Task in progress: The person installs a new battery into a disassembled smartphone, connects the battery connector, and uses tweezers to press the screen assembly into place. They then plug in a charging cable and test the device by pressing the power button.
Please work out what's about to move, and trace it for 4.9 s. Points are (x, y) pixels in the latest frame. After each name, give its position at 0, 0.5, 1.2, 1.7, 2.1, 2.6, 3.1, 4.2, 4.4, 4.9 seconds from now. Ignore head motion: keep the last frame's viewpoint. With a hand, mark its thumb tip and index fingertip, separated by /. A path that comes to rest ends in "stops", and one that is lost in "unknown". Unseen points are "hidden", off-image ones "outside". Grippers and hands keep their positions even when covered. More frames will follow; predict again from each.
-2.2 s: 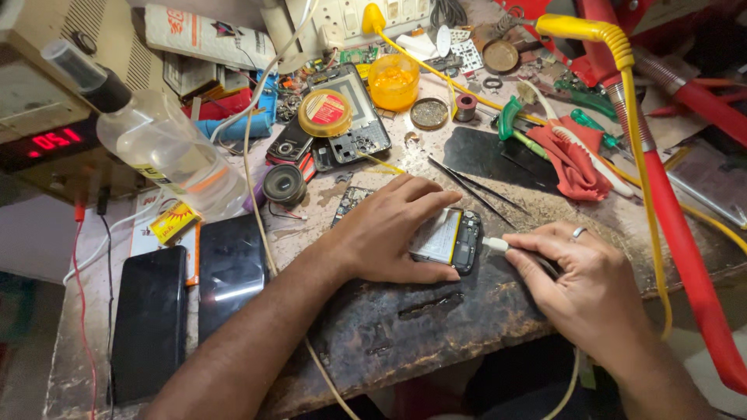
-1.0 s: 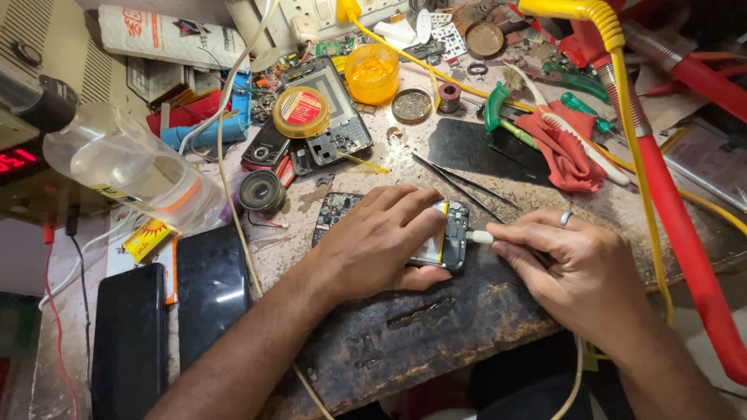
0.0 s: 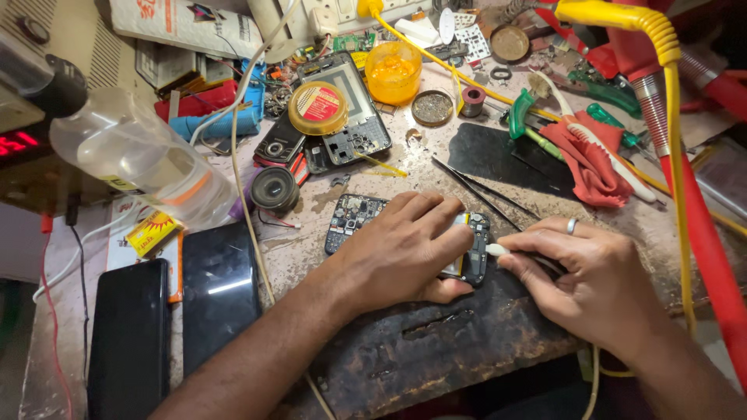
black smartphone with open back: (409, 239) (410, 263) (401, 270) (392, 267) (382, 272) (380, 264) (383, 223) (386, 195) (396, 181) (362, 163)
white charging cable: (496, 250) outside stops
left hand: (464, 297)/(456, 239) (466, 324)/(460, 250) (348, 301)/(342, 253) (343, 305)/(339, 245) (340, 314)/(333, 253) (339, 314)/(341, 235) (345, 237)/(345, 210) (341, 181)/(345, 165) (354, 157)/(360, 153) (322, 145)/(328, 142)
right hand: (507, 261)/(507, 242) (527, 252)/(524, 235) (431, 323)/(443, 264) (424, 313)/(434, 259) (382, 327)/(369, 242) (381, 300)/(365, 239) (408, 247)/(380, 216) (383, 201)/(364, 170) (390, 192)/(370, 164) (388, 205)/(371, 184)

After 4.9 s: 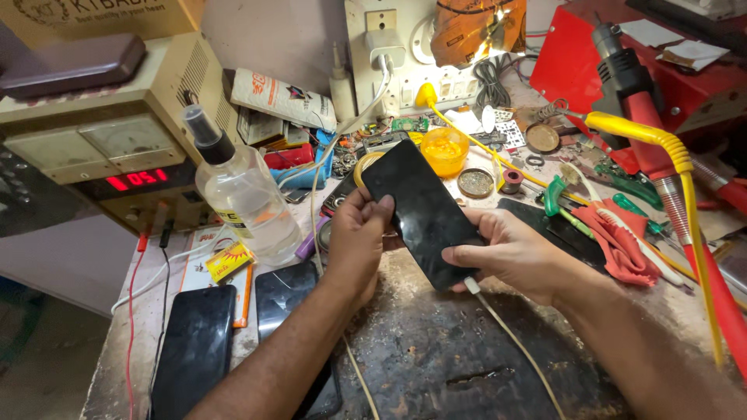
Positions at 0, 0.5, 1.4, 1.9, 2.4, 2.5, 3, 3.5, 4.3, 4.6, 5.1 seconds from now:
black smartphone with open back: (425, 215) (415, 218) (384, 205) (391, 194) (385, 197) (385, 197) (388, 201) (392, 200) (394, 199) (392, 200) (402, 201)
white charging cable: (473, 286) (473, 286) (457, 295) (464, 284) (457, 287) (457, 287) (459, 299) (459, 296) (460, 295) (457, 297) (463, 295)
left hand: (392, 197)/(395, 195) (389, 199)/(388, 182) (341, 182)/(353, 165) (364, 189)/(351, 172) (358, 195)/(341, 177) (358, 195)/(341, 177) (356, 196)/(348, 177) (364, 195)/(354, 177) (366, 193)/(357, 174) (363, 193)/(359, 175) (376, 197)/(367, 176)
right hand: (447, 253)/(430, 234) (429, 274)/(413, 245) (433, 276)/(427, 289) (444, 259)/(433, 273) (439, 262)/(427, 275) (438, 262)/(426, 275) (435, 274)/(423, 283) (435, 268)/(430, 281) (435, 268)/(429, 281) (433, 270)/(429, 280) (434, 268)/(430, 267)

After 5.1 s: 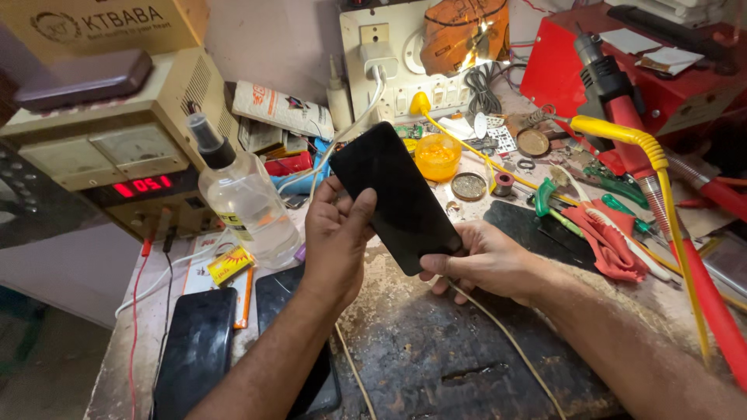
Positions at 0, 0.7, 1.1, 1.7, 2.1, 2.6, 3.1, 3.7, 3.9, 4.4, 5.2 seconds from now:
black smartphone with open back: (396, 198) (397, 201) (404, 205) (400, 197) (397, 199) (396, 200) (408, 199) (418, 197) (388, 211) (435, 240) (430, 261)
white charging cable: (454, 286) (443, 283) (432, 311) stops
left hand: (370, 194)/(361, 175) (370, 194)/(365, 191) (380, 198)/(378, 188) (379, 196)/(376, 179) (378, 198)/(374, 182) (378, 199)/(375, 185) (385, 200)/(381, 179) (422, 220)/(398, 184) (406, 220)/(407, 199) (426, 242)/(432, 216) (431, 232)/(443, 235)
right hand: (428, 263)/(424, 263) (430, 261)/(423, 263) (430, 249)/(417, 240) (425, 241)/(416, 227) (423, 243)/(414, 230) (422, 246)/(412, 231) (431, 244)/(419, 231) (437, 237)/(440, 215) (419, 266)/(422, 219) (467, 205)/(447, 203) (449, 230)/(442, 229)

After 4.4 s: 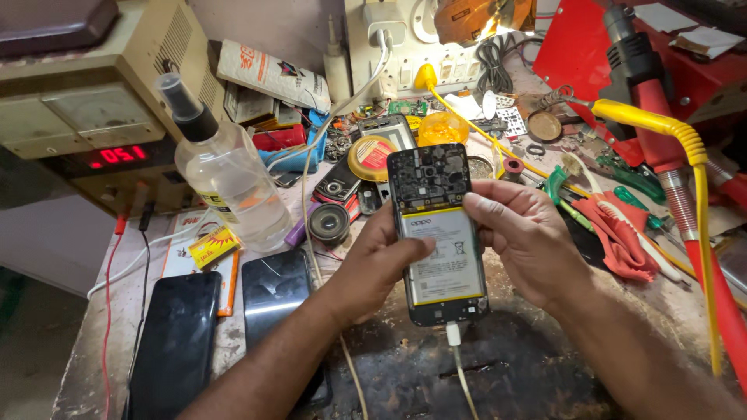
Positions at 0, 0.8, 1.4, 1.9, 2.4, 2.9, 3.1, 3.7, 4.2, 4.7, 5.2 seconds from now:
black smartphone with open back: (438, 236) (431, 259) (441, 270) (438, 267) (441, 268) (444, 269) (446, 272) (438, 258) (440, 205) (467, 204) (460, 203)
left hand: (428, 238)/(435, 208) (435, 229)/(447, 232) (437, 235)/(452, 241) (426, 227)/(443, 236) (445, 250)/(450, 233) (450, 249)/(451, 224) (450, 251)/(448, 226) (418, 221)/(429, 234) (420, 208)/(422, 176) (455, 242)/(436, 165) (459, 248)/(429, 163)
right hand: (475, 199)/(452, 195) (454, 226)/(446, 224) (474, 202)/(464, 205) (477, 193)/(457, 194) (468, 203)/(454, 202) (459, 204)/(445, 204) (459, 202)/(447, 205) (450, 206)/(448, 186) (435, 245)/(441, 191) (505, 191)/(468, 175) (474, 212)/(458, 182)

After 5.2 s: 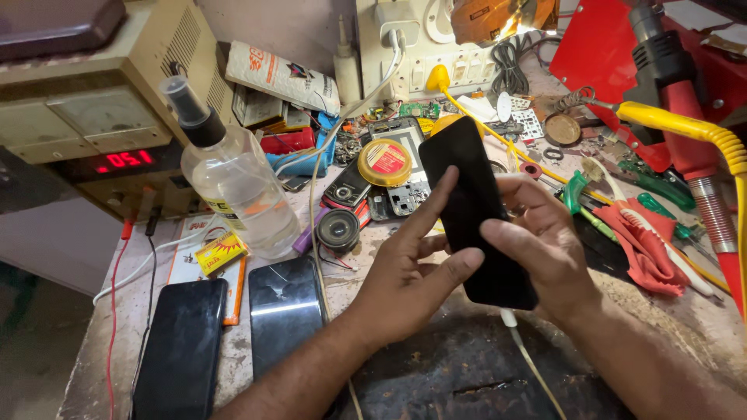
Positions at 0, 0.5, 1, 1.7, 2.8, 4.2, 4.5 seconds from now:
black smartphone with open back: (479, 213) (459, 225) (425, 260) (429, 267) (434, 262) stops
black tweezers: hidden hidden hidden (545, 169) (557, 193) stops
left hand: (478, 264)/(444, 170) (453, 235)/(406, 182) (417, 212)/(397, 184) (415, 207)/(408, 192) (427, 205)/(409, 195) (437, 209)/(412, 197) (439, 210)/(414, 199)
right hand: (494, 224)/(476, 191) (459, 236)/(449, 206) (457, 250)/(461, 228) (540, 185)/(525, 164) (477, 229)/(521, 189) (477, 235)/(519, 198) (474, 235)/(519, 198)

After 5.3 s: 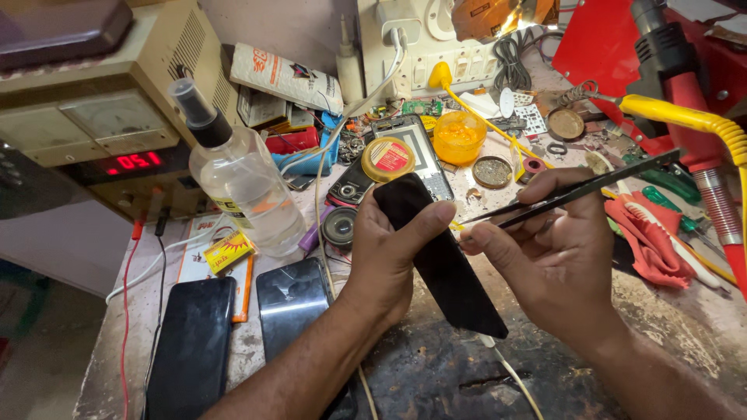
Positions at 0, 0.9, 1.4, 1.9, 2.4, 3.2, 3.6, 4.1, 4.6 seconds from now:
black tweezers: (572, 191) (568, 191) (569, 193) (568, 193) (568, 192) (568, 194) (572, 198) (574, 198) (579, 206)

